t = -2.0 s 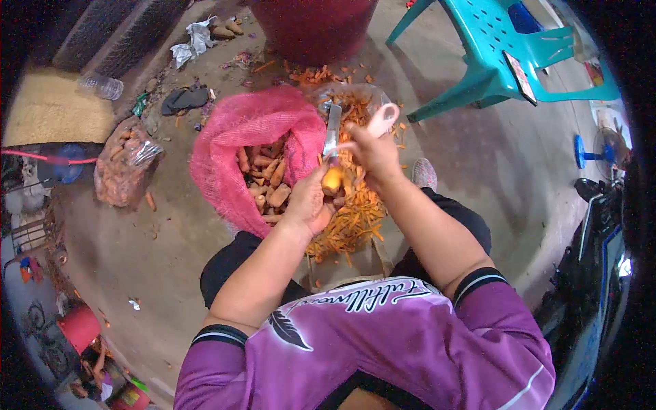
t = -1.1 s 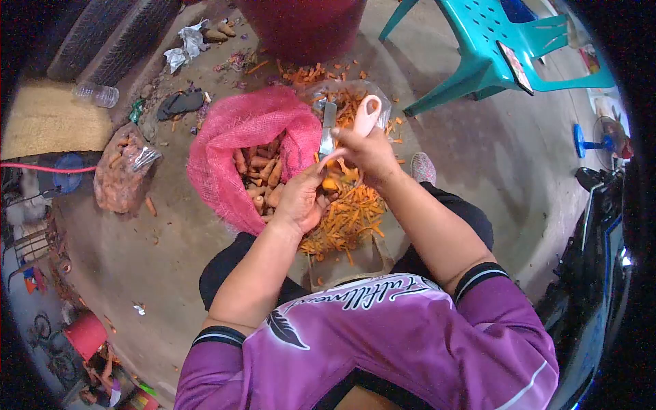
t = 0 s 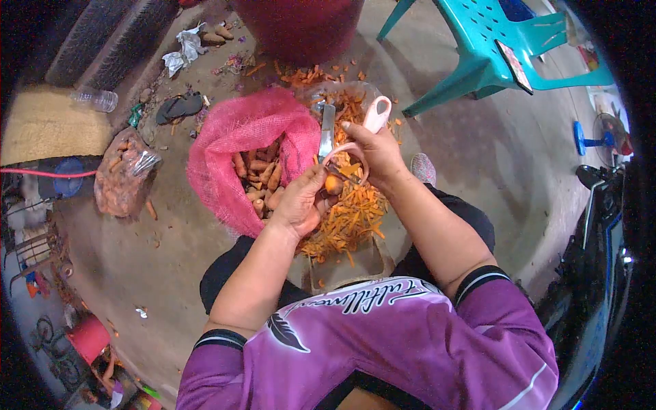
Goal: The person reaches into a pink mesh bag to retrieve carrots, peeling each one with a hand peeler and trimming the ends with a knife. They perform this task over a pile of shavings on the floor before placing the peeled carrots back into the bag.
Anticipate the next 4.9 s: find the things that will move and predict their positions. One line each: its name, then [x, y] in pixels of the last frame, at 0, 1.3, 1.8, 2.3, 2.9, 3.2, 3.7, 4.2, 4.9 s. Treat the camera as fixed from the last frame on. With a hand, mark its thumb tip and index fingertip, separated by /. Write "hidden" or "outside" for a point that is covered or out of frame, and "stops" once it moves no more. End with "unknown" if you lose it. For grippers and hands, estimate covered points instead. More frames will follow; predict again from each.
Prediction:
pink hand peeler: [370, 126] [359, 135] [365, 129] [382, 119] [377, 124] [367, 132] [388, 118] [365, 133] [376, 123]
left hand: [322, 170]/[331, 164] [342, 202]/[341, 172] [343, 202]/[343, 170] [342, 206]/[344, 172] [342, 201]/[345, 171] [343, 200]/[345, 170] [340, 193]/[342, 169] [329, 177]/[335, 160] [329, 177]/[335, 163]
right hand: [347, 123]/[348, 122] [334, 147]/[341, 146] [342, 134]/[349, 141] [360, 116]/[364, 118] [350, 125]/[358, 128] [342, 133]/[352, 143] [367, 111]/[370, 115] [345, 131]/[346, 132] [352, 121]/[353, 123]

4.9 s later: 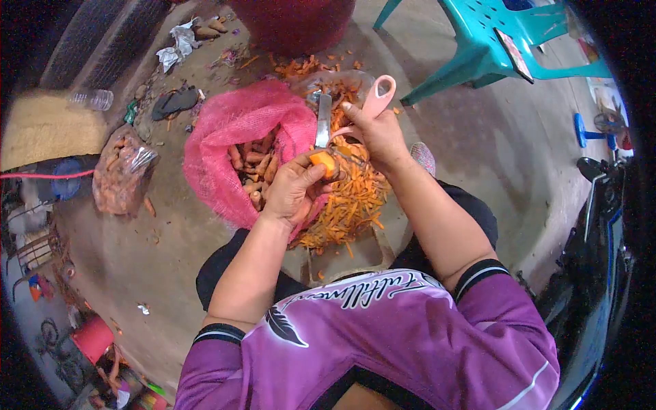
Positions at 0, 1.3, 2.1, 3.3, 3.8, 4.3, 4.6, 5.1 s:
pink hand peeler: [370, 111] [315, 152] [352, 119] [358, 125] [383, 109] [378, 110] [377, 109] [367, 115]
short stubby carrot: [323, 163] [308, 157] [327, 171] [331, 177] [317, 172] [324, 165] [319, 166] [327, 171]
left hand: [321, 166]/[328, 153] [316, 158]/[318, 155] [343, 186]/[342, 153] [342, 195]/[341, 158] [338, 194]/[338, 163] [327, 170]/[327, 153] [327, 171]/[329, 153] [338, 182]/[338, 154]
right hand: [345, 109]/[346, 111] [326, 163]/[330, 153] [340, 120]/[346, 131] [330, 136]/[340, 145] [357, 105]/[363, 114] [356, 107]/[359, 118] [356, 105]/[358, 117] [346, 114]/[353, 123]

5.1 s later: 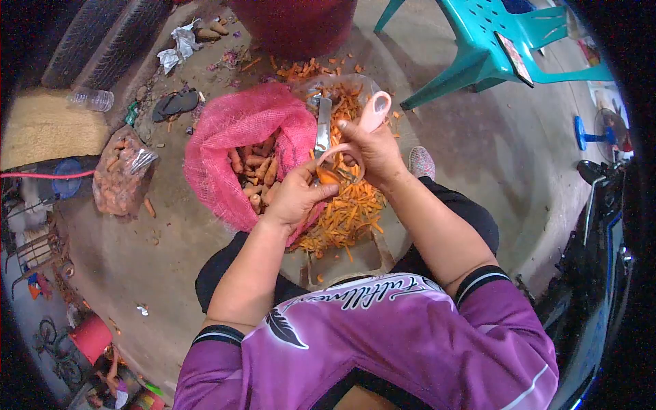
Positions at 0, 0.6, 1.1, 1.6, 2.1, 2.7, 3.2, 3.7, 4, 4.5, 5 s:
pink hand peeler: [366, 125] [362, 126] [363, 128] [366, 126] [358, 136] [371, 123] [368, 122] [365, 129] [357, 110] stops
large knife with black handle: [322, 138] [322, 138] [322, 138] [322, 138] [322, 138] [322, 138] [322, 138] [322, 138] [319, 138] [322, 118] [318, 146]
short stubby carrot: [327, 176] [330, 179] [325, 179] [321, 180] [319, 183] [320, 178] [324, 179] [285, 175] [260, 183] [272, 186] [315, 188]
left hand: [338, 188]/[338, 160] [336, 190]/[339, 164] [317, 161]/[332, 158] [311, 166]/[327, 169] [301, 164]/[319, 168] [311, 161]/[330, 168] [330, 180]/[335, 167] [296, 181]/[295, 167] [270, 188]/[268, 173] [294, 201]/[280, 187] [335, 200]/[331, 187]
right hand: [345, 120]/[353, 128] [343, 122]/[351, 124] [339, 125]/[347, 134] [342, 122]/[346, 132] [335, 133]/[340, 140] [347, 116]/[354, 127] [346, 117]/[350, 126] [341, 128]/[348, 139] [306, 165]/[326, 152] [330, 123]/[324, 129] [322, 204]/[332, 163]

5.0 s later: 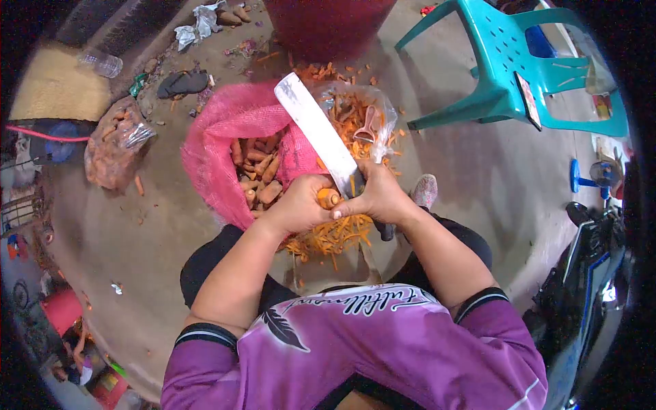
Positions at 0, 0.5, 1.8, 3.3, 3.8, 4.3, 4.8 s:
pink hand peeler: [367, 125] [367, 125] [367, 125] [367, 125] [367, 125] [362, 111] [364, 124]
large knife with black handle: [336, 157] [318, 181] [320, 166] [385, 149] [347, 163] [330, 141] [330, 141]
left hand: [346, 213]/[343, 199] [335, 231]/[331, 214] [331, 195]/[323, 187] outside [270, 168]/[269, 160] [273, 169]/[270, 163] [272, 158]/[269, 150]
right hand: [333, 216]/[346, 175] [333, 221]/[340, 185] [324, 210]/[342, 177] [383, 168]/[388, 179] [347, 168]/[355, 173] [354, 128]/[374, 126] [363, 143]/[364, 138]

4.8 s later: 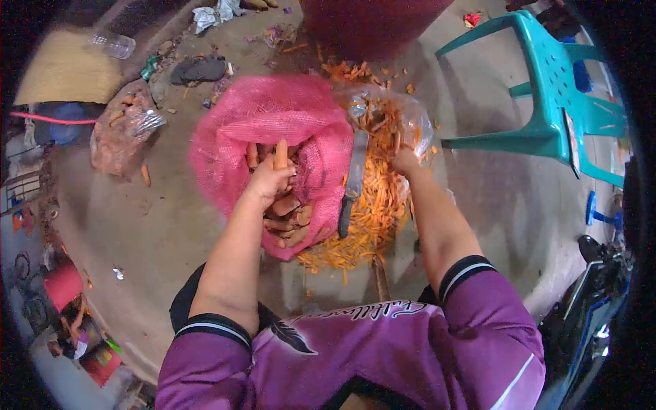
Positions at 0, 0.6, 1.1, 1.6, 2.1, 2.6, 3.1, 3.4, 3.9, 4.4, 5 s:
pink hand peeler: [398, 139] [478, 264] [405, 227] [448, 160] [440, 172] [434, 174] [409, 402] outside outside outside outside
long tapered carrot: [281, 157] [332, 279] [356, 223] [364, 234] [368, 246] [364, 247] [349, 353] [347, 404] outside outside outside
left hand: [293, 173]/[290, 162] [332, 266]/[349, 267] [352, 205]/[373, 207] [351, 207]/[375, 224] [360, 220]/[380, 229] [356, 225]/[376, 235] [338, 348]/[369, 345] outside/[369, 393] outside outside outside
right hand: [393, 159]/[394, 153] [461, 286]/[449, 238] [384, 216]/[378, 222] [426, 146]/[420, 154] [419, 159]/[415, 166] [413, 164]/[412, 167] [399, 384]/[385, 378] outside outside outside/[414, 399] outside

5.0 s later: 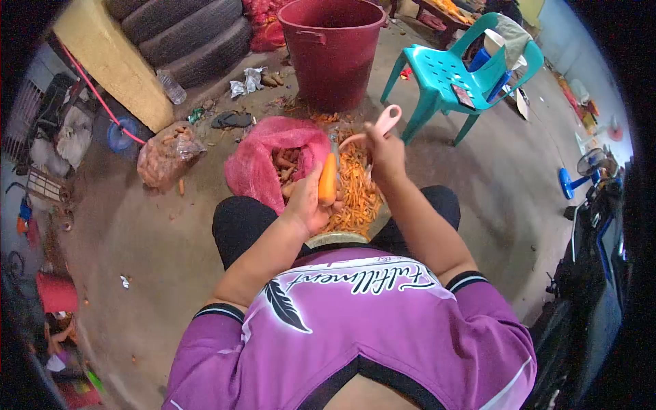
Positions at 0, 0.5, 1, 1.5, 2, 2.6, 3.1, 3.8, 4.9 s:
pink hand peeler: [378, 128] [366, 149] [361, 167] [351, 167] [358, 154] [377, 137] [378, 138] [385, 137] [382, 147]
long tapered carrot: [327, 179] [327, 185] [330, 184] [330, 185] [333, 194] [335, 191] [336, 192] [343, 195] [344, 190]
left hand: [321, 164]/[337, 170] [321, 169]/[337, 173] [325, 170]/[340, 175] [325, 172]/[340, 175] [328, 172]/[343, 177] [326, 173]/[341, 178] [332, 175]/[345, 179] [351, 192]/[352, 184] [345, 198]/[341, 185]
right hand: [364, 130]/[362, 140] [352, 151]/[352, 159] [350, 164]/[348, 171] [345, 163]/[344, 172] [350, 153]/[349, 163] [363, 137]/[361, 147] [365, 137]/[365, 149] [374, 135]/[372, 145] [372, 145]/[373, 152]

